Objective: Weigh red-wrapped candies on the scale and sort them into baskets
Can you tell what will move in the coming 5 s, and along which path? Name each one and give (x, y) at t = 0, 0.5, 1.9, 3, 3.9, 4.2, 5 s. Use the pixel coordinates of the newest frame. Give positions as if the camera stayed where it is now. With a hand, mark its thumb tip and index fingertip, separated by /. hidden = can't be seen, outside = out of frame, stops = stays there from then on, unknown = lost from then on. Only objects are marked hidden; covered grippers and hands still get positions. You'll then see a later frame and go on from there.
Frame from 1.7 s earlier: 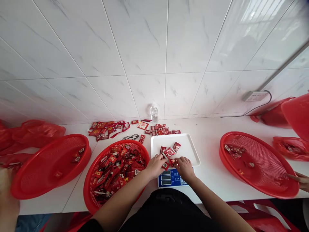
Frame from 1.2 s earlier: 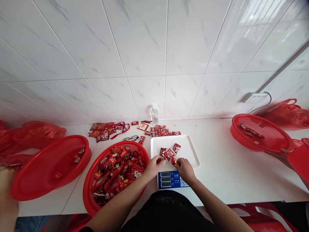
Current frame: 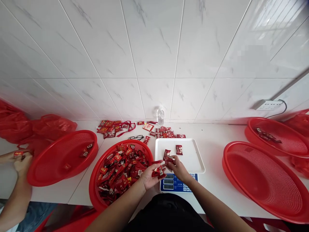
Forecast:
first bunch of red-wrapped candies: (160, 171) (157, 171) (170, 167) (250, 180) (248, 178) stops
second bunch of red-wrapped candies: hidden hidden hidden hidden hidden (143, 155) (168, 158)
left hand: (160, 165)/(162, 161) (157, 166)/(161, 168) (173, 154)/(175, 159) (138, 159)/(139, 155) unknown
right hand: (170, 162)/(167, 159) (166, 155)/(166, 152) (170, 162)/(172, 151) (260, 181)/(257, 177) (185, 175)/(186, 169) (184, 175)/(184, 169) (184, 174)/(183, 170)

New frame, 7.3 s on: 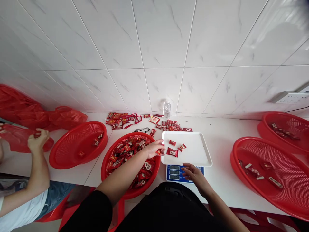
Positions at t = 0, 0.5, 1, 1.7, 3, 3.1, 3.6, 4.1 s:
left hand: (166, 147)/(165, 141) (150, 145)/(151, 143) (152, 149)/(148, 148) (174, 162)/(174, 147) (174, 151)/(176, 141) (172, 150)/(175, 142) (161, 169)/(158, 158) (139, 192)/(146, 178)
right hand: (184, 167)/(183, 165) (186, 168)/(184, 165) (185, 169)/(183, 166) (184, 166)/(181, 158) (184, 155)/(182, 143) (187, 155)/(185, 143) (195, 162)/(191, 154) (189, 171)/(186, 165)

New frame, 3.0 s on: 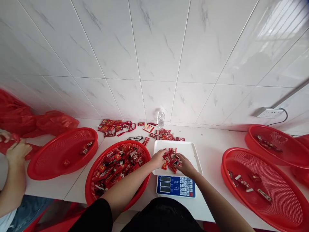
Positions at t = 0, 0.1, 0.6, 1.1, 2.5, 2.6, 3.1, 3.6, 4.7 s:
left hand: (166, 162)/(169, 151) (164, 161)/(167, 152) (152, 181)/(150, 169) (127, 208)/(136, 192) (138, 162)/(138, 154) (138, 164)/(138, 155) (139, 173)/(141, 164) (134, 160)/(133, 157) (165, 171)/(166, 150)
right hand: (177, 167)/(175, 153) (179, 166)/(177, 154) (186, 174)/(183, 165) (180, 184)/(178, 177) (167, 190)/(166, 183) (168, 188)/(166, 181) (168, 192)/(165, 185) (170, 188)/(168, 181) (176, 170)/(177, 156)

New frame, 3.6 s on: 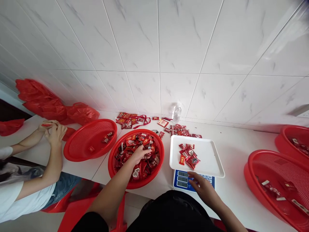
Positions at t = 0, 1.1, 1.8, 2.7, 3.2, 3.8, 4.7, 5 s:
second bunch of red-wrapped candies: (189, 156) (188, 154) (189, 147) (188, 148) (191, 146) (180, 153) (89, 146) (90, 143)
left hand: (152, 150)/(151, 148) (183, 163)/(184, 144) (189, 148)/(190, 143) (186, 139)/(193, 145) (189, 139)/(193, 145) (180, 142)/(187, 144) (83, 147)/(88, 142) (63, 147)/(73, 141)
right hand: (191, 180)/(187, 173) (194, 163)/(195, 150) (190, 149)/(190, 142) (189, 143)/(188, 145) (190, 145)/(190, 140) (177, 155)/(180, 143) unknown

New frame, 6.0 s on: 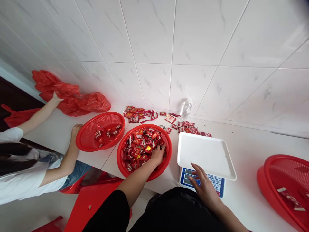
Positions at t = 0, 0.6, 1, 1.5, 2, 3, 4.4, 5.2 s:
third bunch of red-wrapped candies: hidden hidden hidden hidden (163, 150) (198, 151) (195, 155) (204, 152)
left hand: (163, 157)/(164, 143) (159, 144)/(159, 144) (161, 160)/(165, 150) (166, 151)/(164, 148) (157, 153)/(161, 148) (192, 144)/(188, 140) (161, 157)/(163, 151) (161, 160)/(164, 149)
right hand: (192, 177)/(191, 164) (196, 177)/(195, 165) (196, 176)/(194, 164) (196, 175)/(194, 165) (197, 176)/(195, 166) (200, 175)/(198, 165) (198, 154)/(194, 153) (205, 170)/(200, 164)

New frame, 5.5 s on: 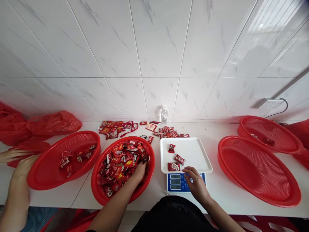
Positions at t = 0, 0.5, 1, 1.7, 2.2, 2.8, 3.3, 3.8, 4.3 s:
small handful of red candy packets: hidden (140, 162) (153, 168) (186, 159) (186, 151) stops
red-wrapped candy: hidden hidden hidden hidden hidden hidden (142, 157) (163, 149) (169, 161)
left hand: (147, 164)/(149, 164) (139, 162)/(140, 158) (152, 166)/(154, 162) (172, 148)/(168, 146) (149, 158)/(149, 157) (151, 170)/(150, 158) (147, 159)/(144, 155) (169, 152)/(166, 148) (171, 152)/(171, 149)
right hand: (186, 175)/(182, 171) (184, 177)/(180, 174) (180, 175)/(176, 174) (189, 161)/(188, 161) (175, 167)/(171, 161) (178, 171)/(175, 165) (184, 178)/(180, 171) (185, 177)/(181, 171) (186, 176)/(182, 170)

